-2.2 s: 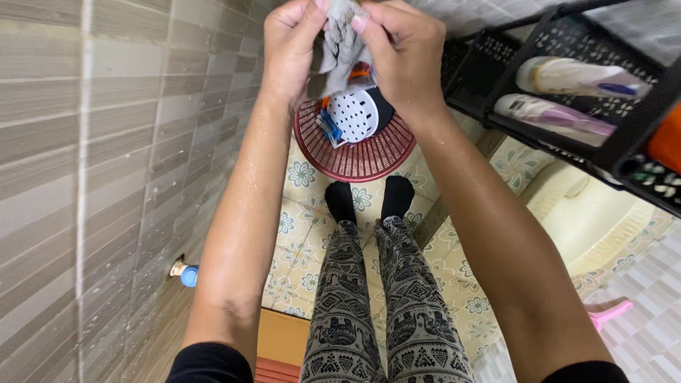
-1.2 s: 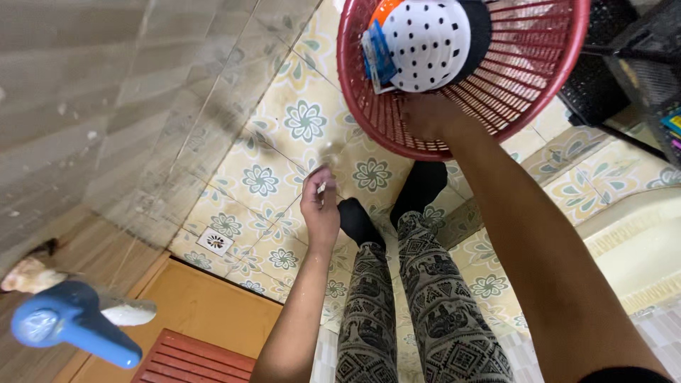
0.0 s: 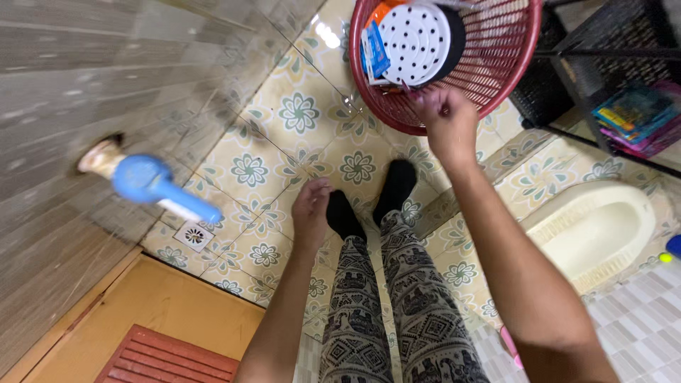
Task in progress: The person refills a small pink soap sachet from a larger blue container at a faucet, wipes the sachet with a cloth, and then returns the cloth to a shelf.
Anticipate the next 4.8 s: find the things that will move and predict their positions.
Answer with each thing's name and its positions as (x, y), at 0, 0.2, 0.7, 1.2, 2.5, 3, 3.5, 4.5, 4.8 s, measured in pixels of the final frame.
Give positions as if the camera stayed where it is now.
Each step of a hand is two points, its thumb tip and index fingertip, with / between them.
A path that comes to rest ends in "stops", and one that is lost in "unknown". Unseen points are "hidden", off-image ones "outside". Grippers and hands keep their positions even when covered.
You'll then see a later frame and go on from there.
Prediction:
small pink sachet: (411, 94) (379, 160) (288, 210) (219, 230) (216, 207) (230, 189) (212, 199) (205, 202) (212, 194)
blue faucet handle: (158, 186) (158, 186) (158, 186) (160, 184) (190, 155) stops
left hand: (327, 190)/(328, 182) (335, 193)/(344, 178) (264, 214)/(282, 181) (163, 245)/(205, 195) (182, 206)/(223, 169) (177, 210)/(224, 171) (170, 204)/(212, 171) (177, 212)/(198, 188) (186, 199)/(207, 189)
right hand: (424, 96)/(426, 105) (404, 153)/(405, 146) (318, 205)/(320, 181) (192, 212)/(157, 187) (233, 268)/(223, 198) (222, 281)/(208, 215) (237, 278)/(213, 215) (233, 270)/(201, 213) (238, 277)/(214, 214)

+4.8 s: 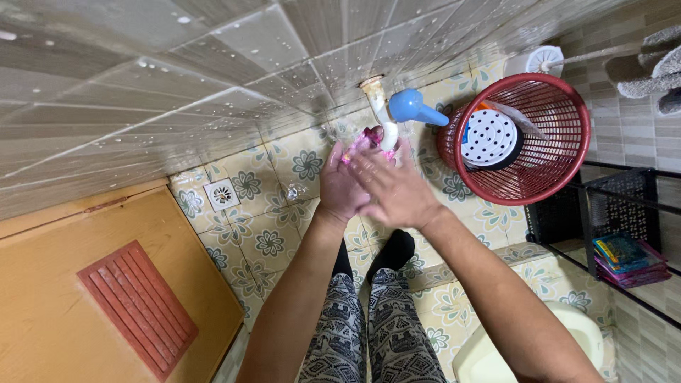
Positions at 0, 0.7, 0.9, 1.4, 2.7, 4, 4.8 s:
small pink sachet: (368, 145) (363, 154) (359, 163) (356, 157) (357, 155) (359, 157) (362, 163)
left hand: (340, 141)/(375, 138) (317, 145)/(375, 137) (317, 150)/(371, 143) (320, 144)/(366, 134) (315, 143)/(371, 131) (318, 142)/(374, 133) (323, 149)/(369, 146)
right hand: (355, 209)/(359, 159) (367, 175)/(372, 151) (373, 162)/(372, 154) (370, 157)/(363, 159) (356, 192)/(360, 144) (356, 206)/(367, 161) (351, 202)/(359, 154)

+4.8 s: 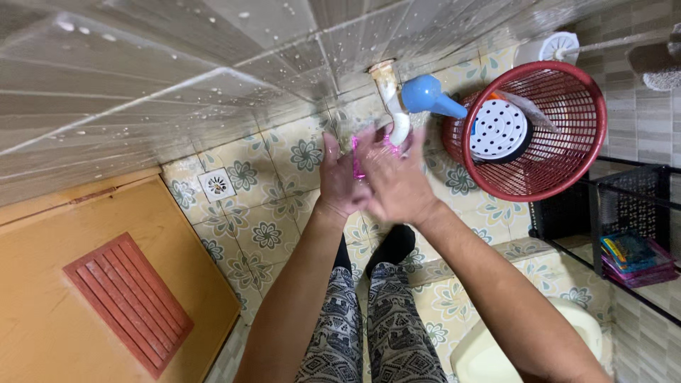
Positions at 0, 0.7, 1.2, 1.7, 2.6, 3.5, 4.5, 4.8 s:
small pink sachet: (367, 152) (366, 144) (372, 151) (363, 149) (357, 148) (367, 148) (383, 155) (377, 164)
left hand: (325, 137)/(376, 133) (332, 124)/(383, 115) (368, 135)/(379, 128) (355, 133)/(359, 139) (350, 151)/(356, 149) (350, 124)/(352, 146) (370, 147)/(369, 150) (367, 161)/(363, 145)
right hand: (356, 194)/(364, 142) (360, 205)/(367, 153) (375, 145)/(372, 150) (370, 137)/(367, 142) (365, 135)/(373, 133) (372, 147)/(371, 154) (448, 131)/(476, 106) (415, 101)/(451, 112)

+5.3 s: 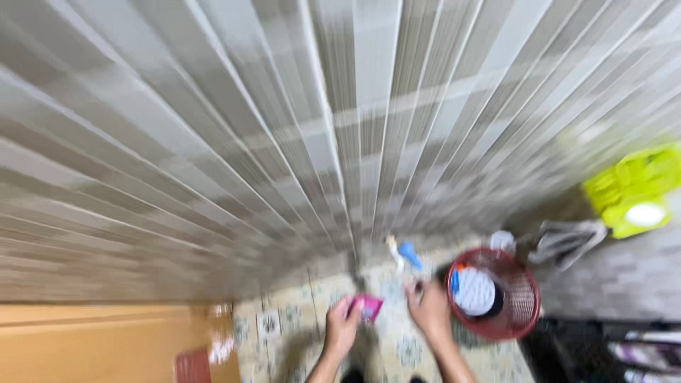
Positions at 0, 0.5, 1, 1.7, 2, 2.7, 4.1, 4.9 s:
grey cloth: (566, 243) (566, 243) (566, 243) (566, 243) (566, 243) (566, 243) (537, 242) (522, 320)
small pink sachet: (367, 307) (388, 360) (419, 372) outside outside (446, 354) (539, 300) (579, 285)
left hand: (359, 304)/(362, 301) (375, 372)/(379, 355) (401, 375)/(413, 360) (417, 380)/(426, 369) outside (417, 341)/(425, 331) (512, 260)/(548, 280) (560, 251)/(590, 277)
right hand: (407, 288)/(417, 288) (401, 372)/(405, 369) outside/(440, 379) outside outside outside/(475, 378) (567, 242)/(598, 248) (568, 336)/(566, 325)

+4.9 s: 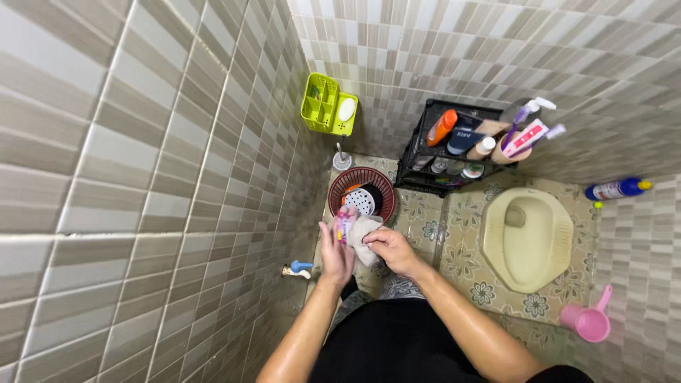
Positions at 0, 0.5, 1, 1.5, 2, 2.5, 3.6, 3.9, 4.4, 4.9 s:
grey cloth: (365, 236) (438, 307) (494, 353) outside (504, 376) outside (532, 375) (506, 358) (523, 363) (522, 366)
small pink sachet: (344, 226) (405, 282) (479, 306) (509, 321) (503, 314) (477, 295) (463, 293) (459, 292) (500, 325) (508, 323)
left hand: (319, 228)/(345, 212) (374, 269)/(415, 257) (458, 330)/(486, 278) (498, 363)/(494, 282) (493, 353)/(486, 274) (450, 318)/(467, 266) (420, 283)/(473, 270) (417, 285)/(467, 270) (482, 368)/(490, 284) (498, 367)/(493, 283)
right hand: (367, 246)/(362, 242) (416, 298)/(436, 274) (457, 324)/(481, 276) (512, 351)/(501, 286) (492, 333)/(465, 294) (488, 372)/(472, 307) (503, 375)/(488, 299) (529, 343)/(483, 285) (521, 363)/(473, 302) (523, 345)/(478, 294)

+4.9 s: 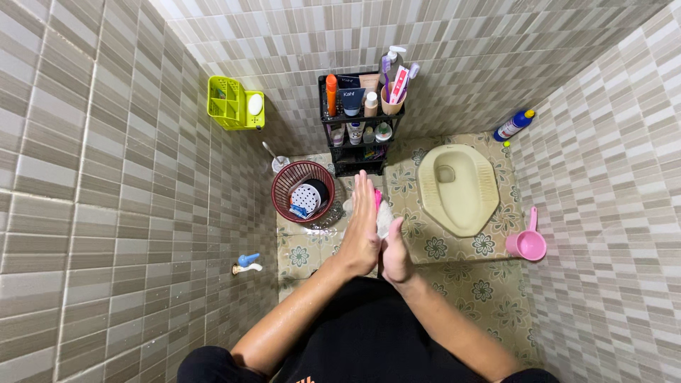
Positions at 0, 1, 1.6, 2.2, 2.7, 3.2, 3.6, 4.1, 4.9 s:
grey cloth: (384, 220) (384, 218) (383, 219) (367, 247) (372, 235) (392, 227) (382, 232) (383, 218) (376, 219)
small pink sachet: (378, 199) (349, 213) (366, 227) (363, 205) (367, 207) (383, 221) (379, 208) (333, 191) hidden
left hand: (371, 230)/(366, 177) (311, 203)/(355, 186) (343, 220)/(376, 198) (351, 222)/(354, 181) (352, 226)/(359, 180) (389, 248)/(376, 188) (344, 225)/(355, 173) (314, 189)/(339, 172) (374, 241)/(361, 190)
right hand: (400, 218)/(368, 197) (367, 219)/(366, 208) (375, 259)/(367, 209) (387, 222)/(353, 203) (385, 228)/(358, 204) (412, 205)/(370, 199) (384, 210)/(377, 200) (411, 218)/(393, 198) (402, 200)/(362, 192)

